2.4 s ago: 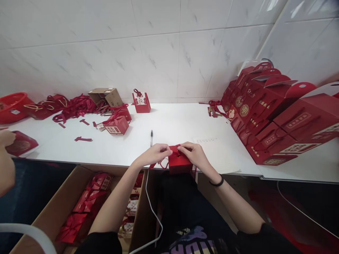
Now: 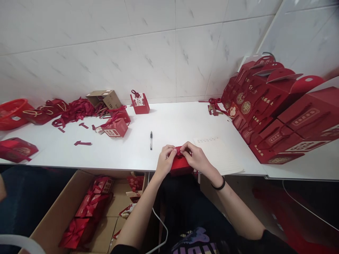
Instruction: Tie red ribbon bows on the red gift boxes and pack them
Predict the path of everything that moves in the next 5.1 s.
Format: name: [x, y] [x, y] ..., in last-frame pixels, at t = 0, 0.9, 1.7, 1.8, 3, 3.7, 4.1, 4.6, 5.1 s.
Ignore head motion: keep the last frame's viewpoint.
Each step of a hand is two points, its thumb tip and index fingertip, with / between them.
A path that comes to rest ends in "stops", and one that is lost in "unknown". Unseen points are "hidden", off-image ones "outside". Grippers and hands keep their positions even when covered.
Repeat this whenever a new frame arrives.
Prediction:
left hand: [176, 149]/[178, 156] [172, 149]/[178, 153] [171, 154]/[172, 156] [173, 154]/[173, 157] [172, 154]/[169, 162] [171, 154]/[168, 161] [170, 154]/[167, 162] [177, 153]/[177, 154] [181, 155]/[182, 155]
right hand: [183, 151]/[182, 153] [184, 153]/[179, 154] [192, 154]/[184, 154] [191, 154]/[185, 153] [187, 151]/[192, 158] [190, 151]/[195, 157] [192, 152]/[197, 158] [181, 139]/[182, 143] [170, 146]/[169, 149]

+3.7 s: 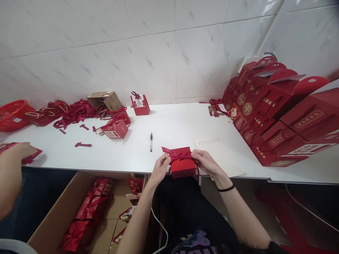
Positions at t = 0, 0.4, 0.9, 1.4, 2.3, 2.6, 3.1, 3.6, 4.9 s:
left hand: [171, 157]/[168, 164] [170, 156]/[167, 164] [177, 156]/[177, 156] [181, 157]/[182, 157] [181, 157]/[183, 157] [181, 157]/[183, 157] [181, 157]/[184, 151] [179, 156]/[179, 147] [171, 155]/[171, 163]
right hand: [190, 154]/[195, 160] [192, 154]/[197, 160] [181, 141]/[182, 145] [170, 148]/[169, 151] [189, 142]/[191, 146] [183, 142]/[185, 144] [193, 152]/[193, 151] [197, 157]/[193, 156] [196, 154]/[202, 161]

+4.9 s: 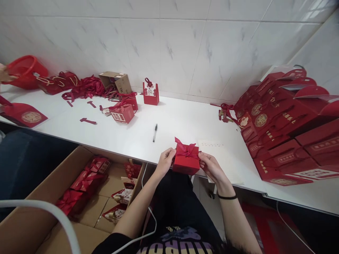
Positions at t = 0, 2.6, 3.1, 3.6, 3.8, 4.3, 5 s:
small red gift box with ribbon bow: [186, 158] outside hidden hidden hidden hidden hidden
pen with black grip: [155, 133] hidden [241, 177] [248, 149] [243, 139] [243, 139] [240, 137]
left hand: [174, 149]/[172, 157] [62, 244]/outside unknown

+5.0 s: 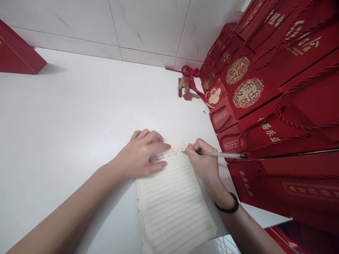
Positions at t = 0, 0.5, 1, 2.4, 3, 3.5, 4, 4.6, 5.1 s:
pen with black grip: [216, 154] [216, 155] [214, 153] [214, 163] [202, 154] [197, 152] [200, 199] outside outside
red gift box with white label and ribbon: outside outside outside outside outside outside [75, 217] outside outside
left hand: [164, 161]/[169, 150] [164, 161]/[170, 150] [164, 162]/[170, 151] [104, 156]/[111, 162] unknown
right hand: [189, 146]/[200, 156] [190, 147]/[200, 156] [189, 147]/[200, 156] [207, 152]/[196, 144] [194, 145]/[191, 148] [190, 142]/[189, 146] [182, 197]/[181, 172] unknown

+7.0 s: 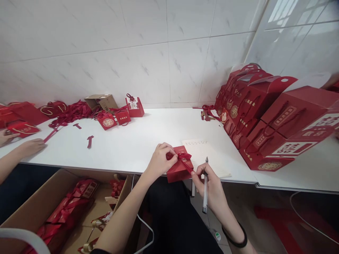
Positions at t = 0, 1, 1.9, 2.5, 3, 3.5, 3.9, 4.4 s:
pen with black grip: [206, 186] [199, 154] [179, 184] [177, 182] [180, 187] [204, 174] [194, 155] [196, 155]
right hand: [192, 171]/[198, 176] [187, 147]/[187, 147] [169, 175]/[170, 171] [173, 171]/[168, 174] [175, 176]/[172, 181] [190, 161]/[189, 159] [183, 152]/[184, 149] [183, 153]/[187, 153]

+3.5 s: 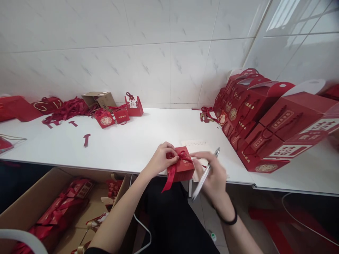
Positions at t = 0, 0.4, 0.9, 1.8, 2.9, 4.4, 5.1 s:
pen with black grip: [206, 174] [194, 156] [197, 156] [195, 155] [195, 166] [185, 160] [185, 161]
left hand: [177, 157]/[177, 159] [177, 157]/[179, 157] [177, 157]/[179, 158] [176, 158]/[176, 156] [163, 156]/[168, 151] [173, 155]/[171, 158] [174, 156]/[172, 159]
right hand: [191, 161]/[190, 159] [183, 153]/[184, 150] [184, 154]/[187, 153] [185, 150]/[187, 150] [188, 157]/[187, 155] [178, 155]/[177, 155] [179, 155]/[177, 155]

